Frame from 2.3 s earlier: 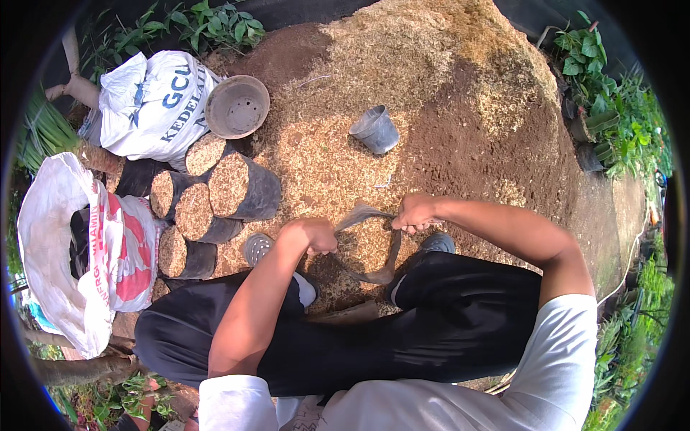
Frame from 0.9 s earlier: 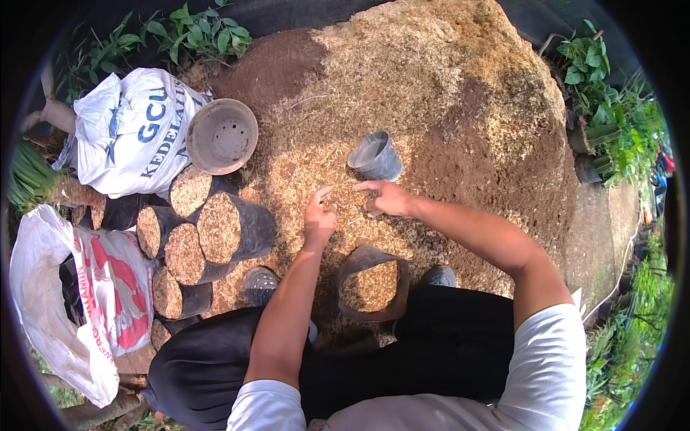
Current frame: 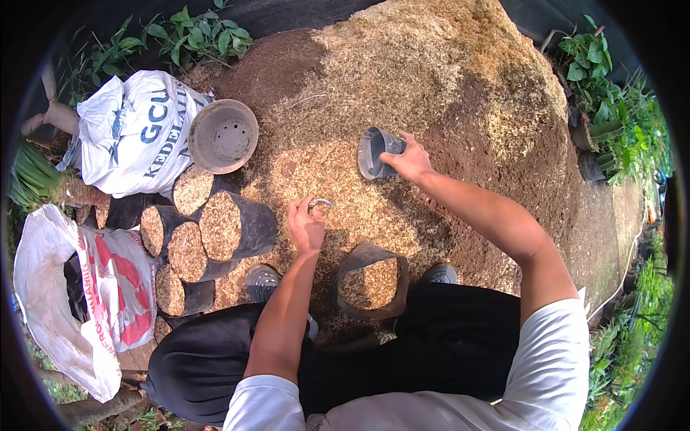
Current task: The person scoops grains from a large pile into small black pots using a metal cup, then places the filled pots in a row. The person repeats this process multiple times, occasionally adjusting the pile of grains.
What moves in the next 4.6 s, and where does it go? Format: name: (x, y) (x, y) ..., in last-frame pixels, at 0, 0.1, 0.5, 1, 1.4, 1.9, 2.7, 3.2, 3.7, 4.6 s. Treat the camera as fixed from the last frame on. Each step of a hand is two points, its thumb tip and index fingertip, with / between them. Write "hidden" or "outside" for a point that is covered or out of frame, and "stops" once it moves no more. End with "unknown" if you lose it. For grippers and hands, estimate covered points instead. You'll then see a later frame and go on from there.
small dark gray plastic pot: (381, 153) (385, 147) (387, 161) (383, 158) (385, 160) (399, 141) (382, 170) (382, 173) (390, 167) (388, 201)
thin pale twig: hidden hidden (329, 158) (295, 165) (280, 151) (276, 170) stops
left hand: (322, 209)/(315, 195) (316, 199)/(306, 180) (337, 171)/(335, 158) (269, 159)/(264, 155) (256, 152)/(252, 147) (327, 203)/(313, 169) (351, 209)/(345, 173) (350, 186)/(331, 165) (369, 189)/(355, 159) (356, 270)/(331, 271)
right hand: (379, 157)/(402, 135) (386, 159)/(405, 126) (388, 180)/(399, 136) (384, 179)/(392, 135) (386, 181)/(394, 137) (397, 167)/(404, 124) (381, 195)/(381, 154) (384, 185)/(385, 159) (404, 179)/(398, 154) (403, 206)/(398, 169)

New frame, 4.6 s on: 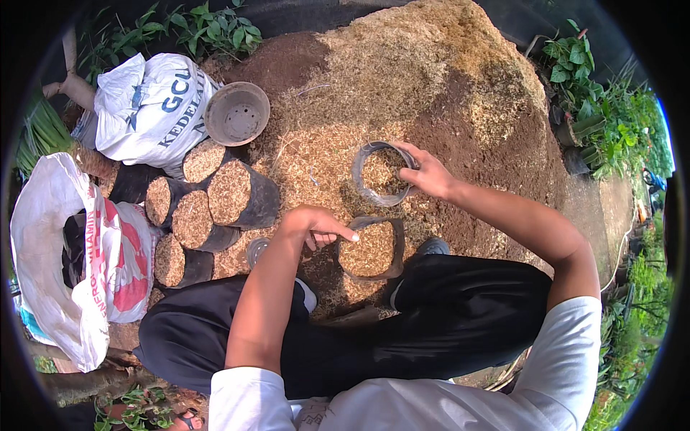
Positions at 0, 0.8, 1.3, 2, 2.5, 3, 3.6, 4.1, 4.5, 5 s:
small dark gray plastic pot: (384, 173) (385, 230) (381, 224) (401, 95) (379, 127) (372, 143) (367, 151) (394, 169) (400, 223) (392, 214)
left hand: (355, 237)/(331, 241) (349, 222)/(339, 228) (349, 216)/(341, 225) (344, 189)/(335, 158) (345, 173)/(328, 140) (353, 164)/(334, 143) (337, 166)/(331, 148) (361, 228)/(348, 219) (352, 233)/(349, 220) (348, 222)/(350, 213)
right hand: (398, 174)/(392, 145) (408, 256)/(379, 232) (399, 247)/(378, 216) (402, 121)/(399, 84) (374, 149)/(382, 115) (371, 158)/(381, 127) (377, 156)/(381, 140) (408, 172)/(401, 145) (413, 230)/(409, 189) (398, 248)/(383, 206)

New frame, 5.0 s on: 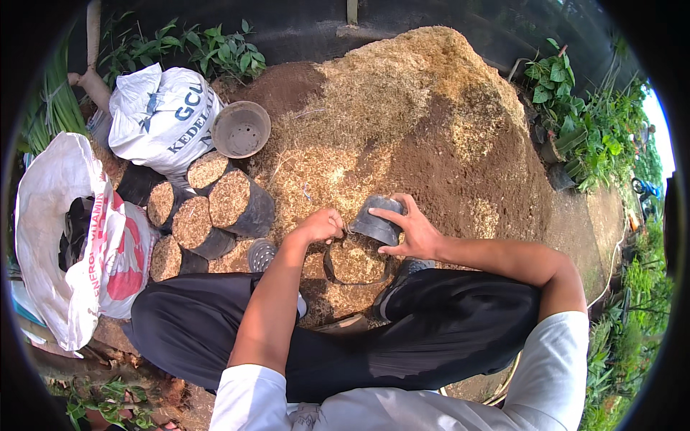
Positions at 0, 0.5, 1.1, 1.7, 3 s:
small dark gray plastic pot: (377, 220) (373, 222) (373, 226) (390, 186) (363, 144)
black plastic planting bag: (357, 261) (358, 262) (358, 263) (359, 257) (347, 248)
left hand: (338, 234)/(340, 226) (339, 233)/(345, 222) (338, 234)/(343, 224) (354, 239)/(345, 233) (314, 274)/(310, 282)
right hand: (384, 253)/(370, 213) (383, 256)/(366, 215) (390, 255)/(366, 222) (390, 194)/(408, 163) (377, 230)/(383, 233)

